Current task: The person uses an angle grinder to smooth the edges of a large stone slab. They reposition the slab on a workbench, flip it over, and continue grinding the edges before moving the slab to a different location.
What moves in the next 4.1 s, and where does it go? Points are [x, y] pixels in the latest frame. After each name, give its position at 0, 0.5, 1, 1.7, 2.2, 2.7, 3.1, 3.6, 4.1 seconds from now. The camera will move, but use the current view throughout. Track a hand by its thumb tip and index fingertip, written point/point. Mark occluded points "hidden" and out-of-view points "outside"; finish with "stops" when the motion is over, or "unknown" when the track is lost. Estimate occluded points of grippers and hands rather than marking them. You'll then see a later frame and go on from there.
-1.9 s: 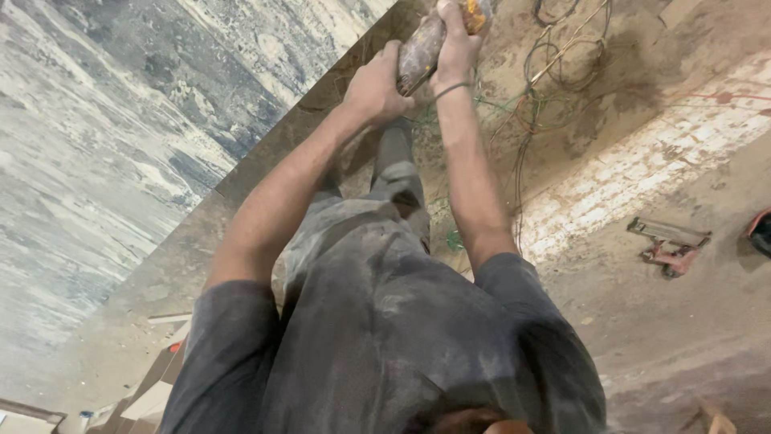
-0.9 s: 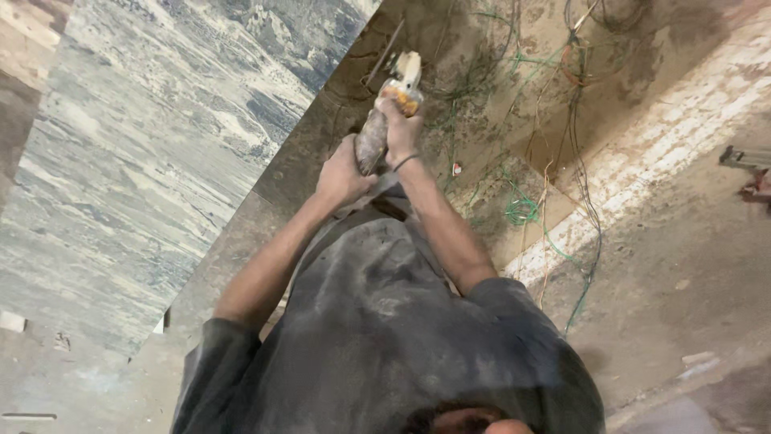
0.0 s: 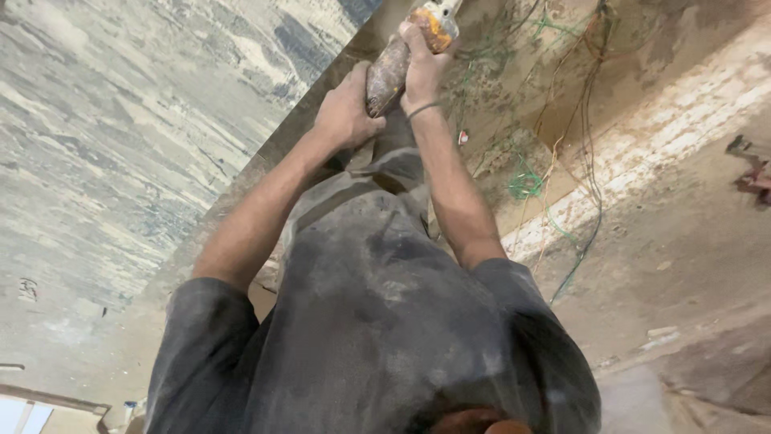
angle grinder: [407, 51] [311, 172] [406, 67] [288, 181] [332, 162] [338, 121] [272, 193] [210, 289] [265, 267]
left hand: [384, 122]/[367, 60] [304, 231]/[283, 187] [388, 130]/[368, 79] [277, 241]/[259, 202] [314, 220]/[298, 181] [326, 175]/[303, 128] [262, 247]/[239, 207] [217, 333]/[192, 301] [254, 311]/[232, 278]
right hand: [408, 22]/[429, 13] [303, 157]/[314, 149] [408, 33]/[414, 34] [279, 173]/[301, 161] [329, 148]/[339, 140] [344, 93]/[343, 94] [266, 182]/[282, 170] [199, 282]/[212, 270] [264, 246]/[267, 240]

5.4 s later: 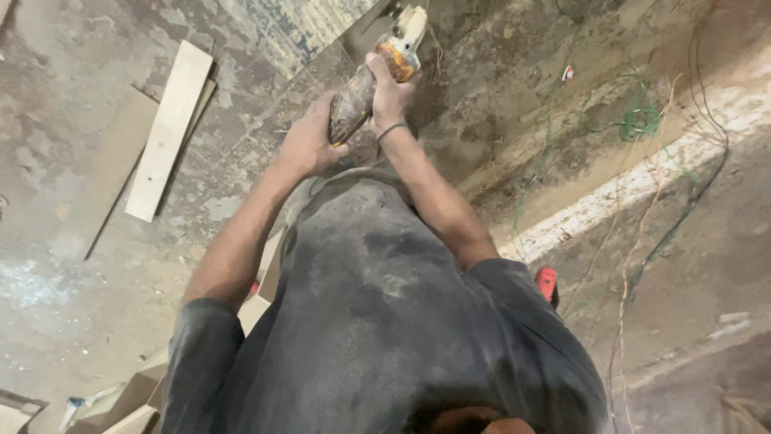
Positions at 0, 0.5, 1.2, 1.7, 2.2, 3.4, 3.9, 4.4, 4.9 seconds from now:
angle grinder: [373, 75] [348, 128] [382, 156] [200, 91] [206, 51] [223, 52] outside outside outside
left hand: [345, 148]/[329, 92] [319, 196]/[304, 141] [317, 167]/[341, 126] [97, 44]/[170, 33] outside outside outside outside outside
right hand: [373, 59]/[389, 53] [353, 111]/[354, 107] [408, 160]/[406, 150] [231, 110]/[243, 121] [231, 52]/[244, 82] [249, 53]/[263, 83] outside outside/[180, 26] outside/[197, 17]

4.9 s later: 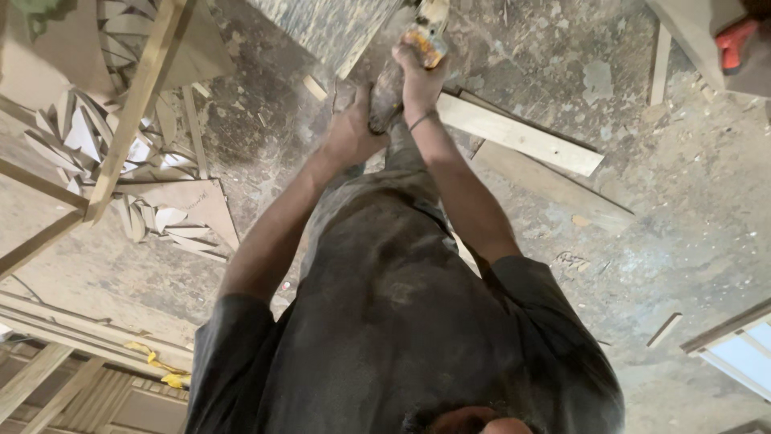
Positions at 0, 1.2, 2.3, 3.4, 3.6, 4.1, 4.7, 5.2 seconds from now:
angle grinder: [406, 66] [377, 112] [336, 170] [407, 64] [448, 9] outside [437, 75] [273, 79]
left hand: [381, 136]/[365, 79] [361, 176]/[345, 118] [336, 227]/[315, 171] [389, 142]/[369, 81] [421, 103]/[403, 34] [449, 90]/[445, 6] [396, 143]/[409, 80] [316, 124]/[317, 87]
right hand: [402, 50]/[424, 37] [392, 87]/[415, 77] [350, 146]/[363, 133] [409, 54]/[422, 41] [444, 7]/outside outside [485, 22]/[478, 13] [311, 3]/[301, 7]

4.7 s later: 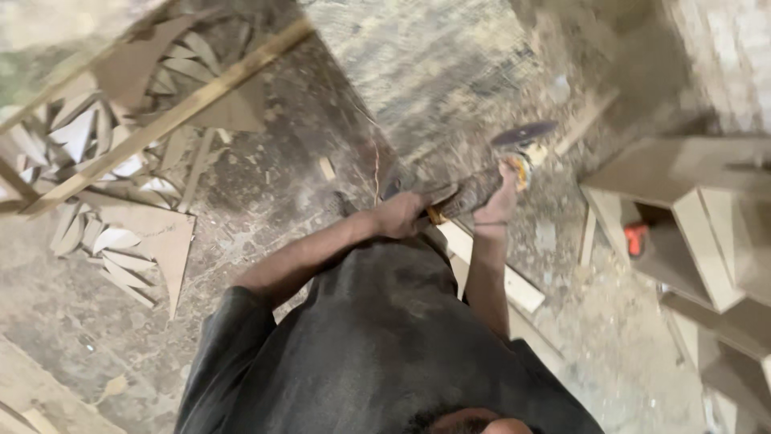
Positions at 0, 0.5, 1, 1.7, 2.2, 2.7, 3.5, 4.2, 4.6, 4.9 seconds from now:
angle grinder: [482, 184] [374, 146] [160, 21] outside outside [124, 31] hidden hidden hidden hidden
left hand: [428, 224]/[454, 182] [374, 189]/[377, 165] [241, 87]/[208, 74] [109, 29]/[73, 28] [145, 45]/[87, 31] [415, 167]/[424, 142] [513, 108]/[531, 74] [418, 128]/[395, 157] [415, 127]/[398, 153] [403, 146]/[388, 169]
right hand: [505, 165]/[499, 159] [400, 112]/[389, 111] [289, 55]/[302, 35] [445, 139]/[465, 138] [445, 144]/[472, 143] [453, 179]/[473, 164] [601, 138]/[598, 135] outside outside outside

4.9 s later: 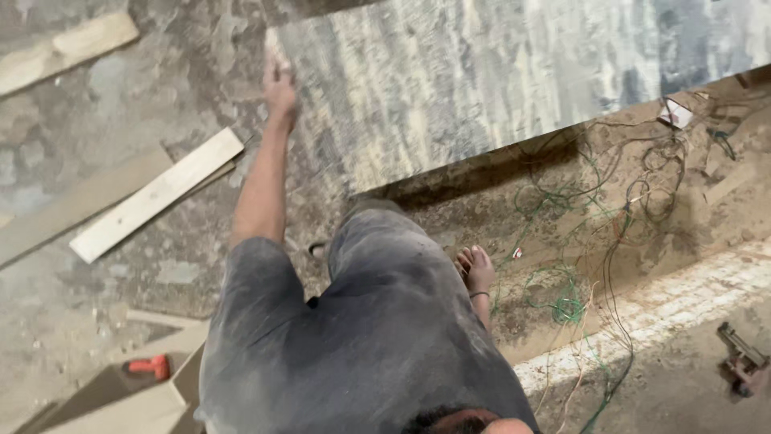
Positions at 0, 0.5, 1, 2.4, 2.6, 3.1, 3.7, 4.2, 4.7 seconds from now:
long gray marbled slab: [506, 72] [533, 75] [664, 24] [667, 42] [675, 45] [705, 91] outside [722, 92] [654, 53]
left hand: [286, 54]/[266, 32] [287, 130]/[277, 119] [372, 162]/[363, 174] outside outside outside/[746, 41] outside/[745, 68] [604, 149]/[600, 142] [603, 119]/[594, 121]
right hand: [478, 244]/[477, 240] [596, 159]/[590, 157] [684, 52]/[666, 72] [722, 80]/[676, 110] [767, 63]/[716, 91] outside/[761, 99] outside outside outside

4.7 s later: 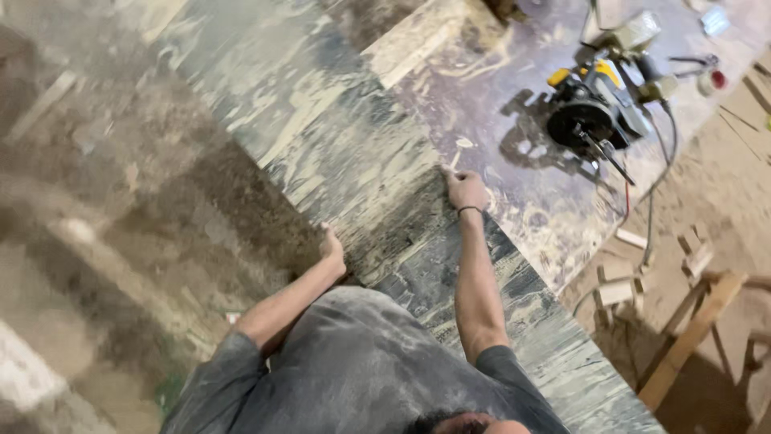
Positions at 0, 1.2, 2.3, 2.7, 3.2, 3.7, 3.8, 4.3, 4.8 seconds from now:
angle grinder: [500, 10] [500, 10] [500, 10] [500, 10] [500, 10] [500, 10] [500, 10] [500, 10] [505, 31]
long gray marbled slab: [385, 211] [426, 213] [387, 149] [387, 149] [362, 159] [332, 152] [329, 152] [334, 162] [319, 109]
left hand: [322, 215]/[334, 233] [295, 266]/[283, 272] [189, 192]/[182, 197] outside outside outside/[301, 4] outside/[296, 7] outside/[269, 8] [470, 33]/[509, 20]
right hand: [439, 164]/[452, 176] [397, 287]/[422, 264] [332, 158]/[361, 147] [244, 32]/[271, 15] [253, 47]/[277, 58] [213, 59]/[208, 102] [213, 62]/[205, 105] [185, 73]/[177, 110] outside

